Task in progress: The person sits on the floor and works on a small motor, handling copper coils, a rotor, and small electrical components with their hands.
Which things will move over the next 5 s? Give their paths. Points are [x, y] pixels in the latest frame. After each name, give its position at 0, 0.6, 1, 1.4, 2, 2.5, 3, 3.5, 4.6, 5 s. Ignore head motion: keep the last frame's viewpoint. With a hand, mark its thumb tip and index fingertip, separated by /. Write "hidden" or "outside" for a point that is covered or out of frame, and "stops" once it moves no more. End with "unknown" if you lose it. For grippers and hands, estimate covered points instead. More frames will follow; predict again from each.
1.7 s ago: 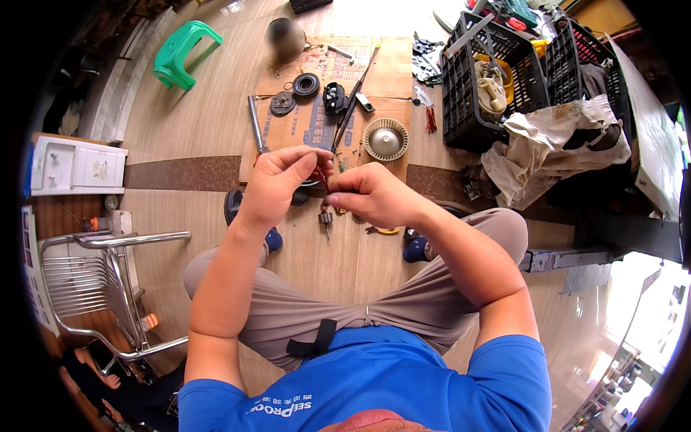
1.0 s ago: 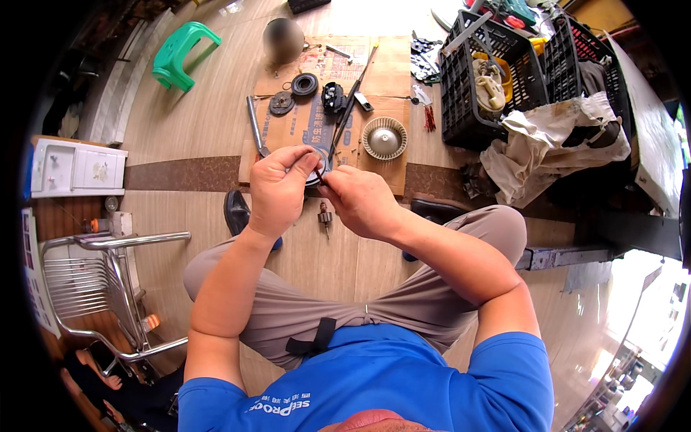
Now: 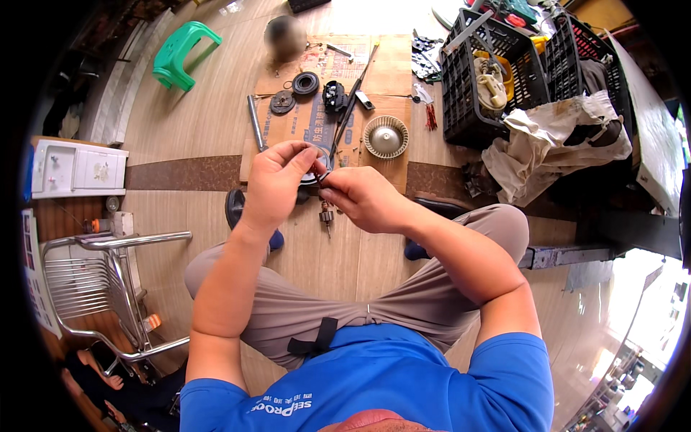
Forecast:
left hand: [311, 151]/[318, 153] [307, 150]/[312, 154] [311, 153]/[323, 151] [310, 149]/[310, 149] [299, 143]/[310, 141] [305, 140]/[309, 145] [302, 148]/[316, 149] [317, 152]/[321, 156] [296, 149]/[308, 152] [304, 145]/[310, 151]
right hand: [325, 194]/[335, 195] [325, 196]/[331, 198] [329, 205]/[336, 210] [330, 191]/[339, 193] [329, 192]/[325, 185] [334, 186]/[337, 181] [327, 198]/[328, 206] [334, 191]/[340, 189] [324, 201]/[329, 208] [325, 196]/[334, 193]

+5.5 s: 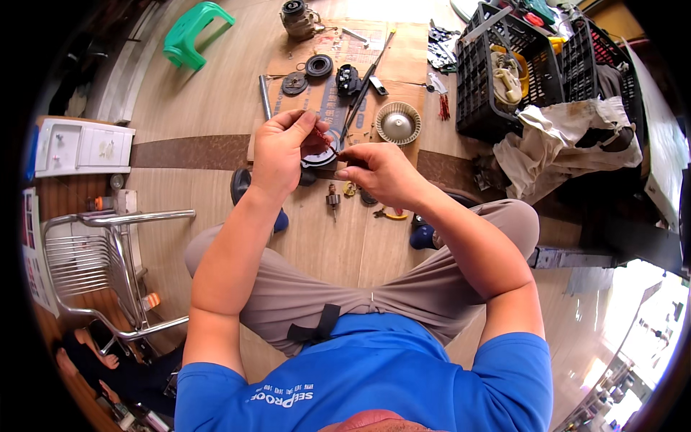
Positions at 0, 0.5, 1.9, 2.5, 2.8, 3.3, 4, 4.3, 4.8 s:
twisted copper wire bundle: [333, 150] [331, 149] [336, 144] [448, 142] [444, 145] [455, 126] hidden hidden hidden
left hand: [308, 112]/[316, 118] [311, 114]/[318, 121] [323, 117]/[332, 124] [280, 78]/[290, 75] [280, 101]/[281, 98] [292, 149]/[292, 127] [295, 155]/[295, 131] [293, 146]/[288, 135] [285, 148]/[281, 138]
right hand: [340, 172]/[340, 162] [337, 162]/[352, 166] [340, 162]/[342, 158] [444, 149]/[447, 151] [441, 155]/[443, 158] [454, 129]/[456, 132] [433, 147]/[437, 148] [411, 172]/[415, 175] [380, 193]/[386, 190]

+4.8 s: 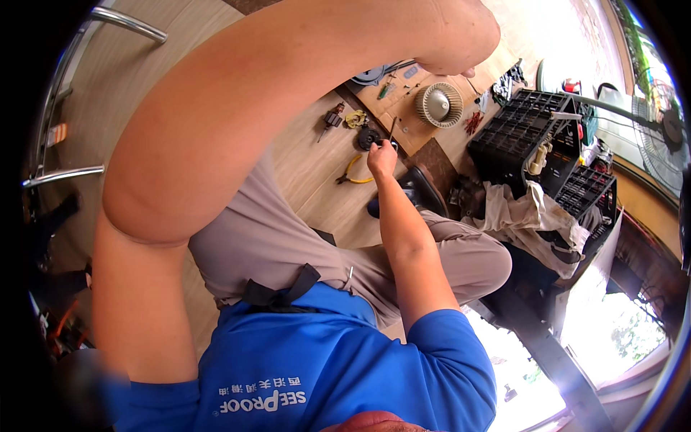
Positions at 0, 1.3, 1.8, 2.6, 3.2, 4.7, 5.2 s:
small motor rotor with copper windings: [333, 119] [363, 98] [488, 93] [437, 95] [432, 99] [421, 97] [424, 99]
left hand: [450, 73]/[443, 55] [423, 64]/[450, 45] [482, 67]/[477, 59] [437, 76]/[423, 75] [432, 79]/[421, 80] [423, 78]/[414, 82] [429, 80]/[420, 82]
right hand: [372, 143]/[379, 144] [347, 101]/[351, 95] [470, 104]/[468, 100] [426, 109]/[428, 108] [418, 118]/[418, 115] [411, 117]/[410, 115] [412, 116]/[410, 117]

